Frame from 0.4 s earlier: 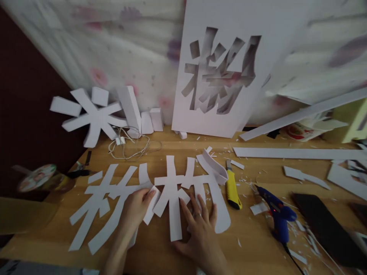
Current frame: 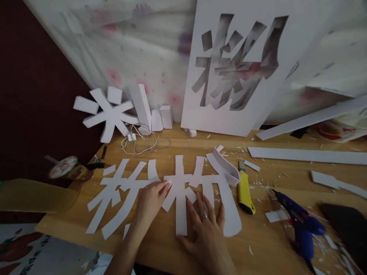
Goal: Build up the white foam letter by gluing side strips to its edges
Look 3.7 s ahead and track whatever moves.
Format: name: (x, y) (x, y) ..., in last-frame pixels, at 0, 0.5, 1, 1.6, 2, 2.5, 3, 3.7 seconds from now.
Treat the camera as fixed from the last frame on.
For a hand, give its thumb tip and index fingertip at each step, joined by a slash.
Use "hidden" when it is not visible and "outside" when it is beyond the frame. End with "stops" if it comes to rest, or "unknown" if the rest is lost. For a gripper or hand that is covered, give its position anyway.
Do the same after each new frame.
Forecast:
yellow utility knife: (245, 189) (245, 189) (245, 189) (245, 189) (245, 189) (245, 189) (245, 189) (260, 202)
left hand: (168, 183)/(169, 187) (169, 179)/(166, 192) (172, 181)/(169, 193) (172, 181)/(163, 195) (171, 181)/(163, 194) (171, 181)/(165, 195) (170, 189)/(171, 193) (175, 185)/(168, 198)

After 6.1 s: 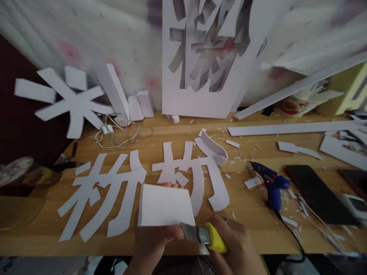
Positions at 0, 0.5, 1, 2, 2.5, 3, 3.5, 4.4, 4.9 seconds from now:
white rectangular foam strip: (166, 206) (164, 204) (168, 196) (172, 198) (173, 204) (182, 208) (193, 217) (183, 215) (187, 230)
yellow utility knife: (210, 236) (209, 236) (209, 230) (205, 232) (209, 234) (225, 234) (241, 227) (229, 257) (238, 224)
left hand: (176, 233)/(165, 185) (176, 229)/(164, 184) (179, 208)/(166, 180) (170, 189)/(165, 185) (169, 194)/(165, 188) (178, 197)/(174, 190) (190, 206)/(182, 193) (182, 206)/(171, 191) (187, 210)/(176, 195)
right hand: (208, 239)/(209, 242) (206, 240)/(207, 241) (208, 232)/(207, 234) (211, 237)/(203, 230) (215, 235)/(208, 230) (229, 233)/(223, 230) (245, 226)/(239, 221) (238, 260)/(230, 257) (242, 231)/(234, 224)

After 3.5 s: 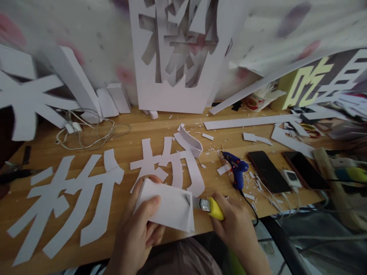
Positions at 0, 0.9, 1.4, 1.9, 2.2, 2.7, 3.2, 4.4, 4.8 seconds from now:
white rectangular foam strip: (166, 206) (157, 206) (161, 219) hidden hidden hidden (153, 209) (150, 213) (137, 217)
yellow utility knife: (211, 207) (200, 233) (209, 205) (202, 226) (203, 220) (205, 210) (199, 234) (198, 237) (214, 209)
left hand: (163, 197)/(157, 186) (155, 198)/(147, 186) (160, 201)/(151, 190) unknown
right hand: (215, 206)/(210, 203) (208, 234)/(201, 234) (212, 210)/(206, 206) (207, 226)/(202, 226) (209, 222)/(201, 217) (210, 211)/(204, 206) (203, 231)/(202, 233) (208, 237)/(200, 231) (213, 217)/(210, 215)

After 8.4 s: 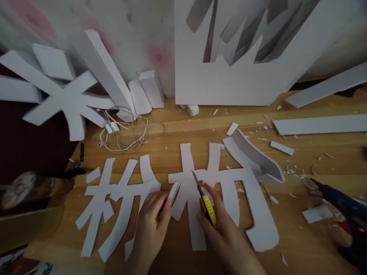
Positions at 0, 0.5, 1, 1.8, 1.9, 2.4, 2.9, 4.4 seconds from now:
white rectangular foam strip: (173, 194) (180, 194) (181, 189) (161, 192) (165, 195) (174, 189) stops
yellow utility knife: (208, 206) (212, 210) (216, 211) (206, 204) (207, 204) (205, 203) (205, 204) (205, 207)
left hand: (168, 200)/(173, 195) (179, 201)/(179, 192) (176, 198)/(179, 189) (164, 200)/(167, 196) (165, 198)/(168, 199) (168, 194)/(174, 189) (172, 194)/(178, 192) (169, 196)/(174, 190)
right hand: (201, 211)/(204, 185) (200, 213)/(200, 189) (200, 213)/(202, 194) (197, 212)/(195, 187) stops

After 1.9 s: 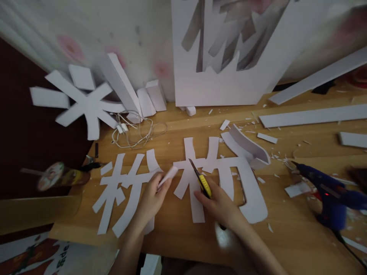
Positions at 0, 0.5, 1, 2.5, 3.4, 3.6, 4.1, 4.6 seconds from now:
white rectangular foam strip: (168, 176) (176, 174) (177, 172) (176, 173) (179, 175) (180, 175) (176, 177) (177, 177)
yellow utility knife: (204, 184) (202, 184) (202, 185) (202, 188) (211, 194) (211, 194) (201, 186) (200, 184)
left hand: (169, 178)/(171, 181) (171, 178)/(176, 174) (174, 178)/(179, 176) (171, 179)/(176, 175) (175, 181)/(180, 173) (175, 181)/(180, 174) (174, 184)/(179, 181) (179, 190)/(176, 168)
right hand: (195, 190)/(194, 172) (196, 191)/(195, 170) (196, 193)/(196, 170) (195, 193)/(195, 173) (199, 201)/(200, 181) (199, 198)/(200, 180) (193, 193)/(194, 172) (196, 194)/(192, 171)

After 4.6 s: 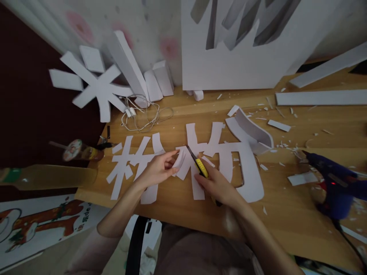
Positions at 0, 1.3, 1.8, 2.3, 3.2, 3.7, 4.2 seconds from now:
white rectangular foam strip: (179, 159) (183, 163) (181, 157) (186, 166) (202, 198) hidden hidden
yellow utility knife: (201, 167) hidden hidden hidden (242, 205) (243, 259) (223, 241)
left hand: (180, 169)/(179, 151) (170, 174)/(185, 160) (169, 165)/(183, 157) unknown

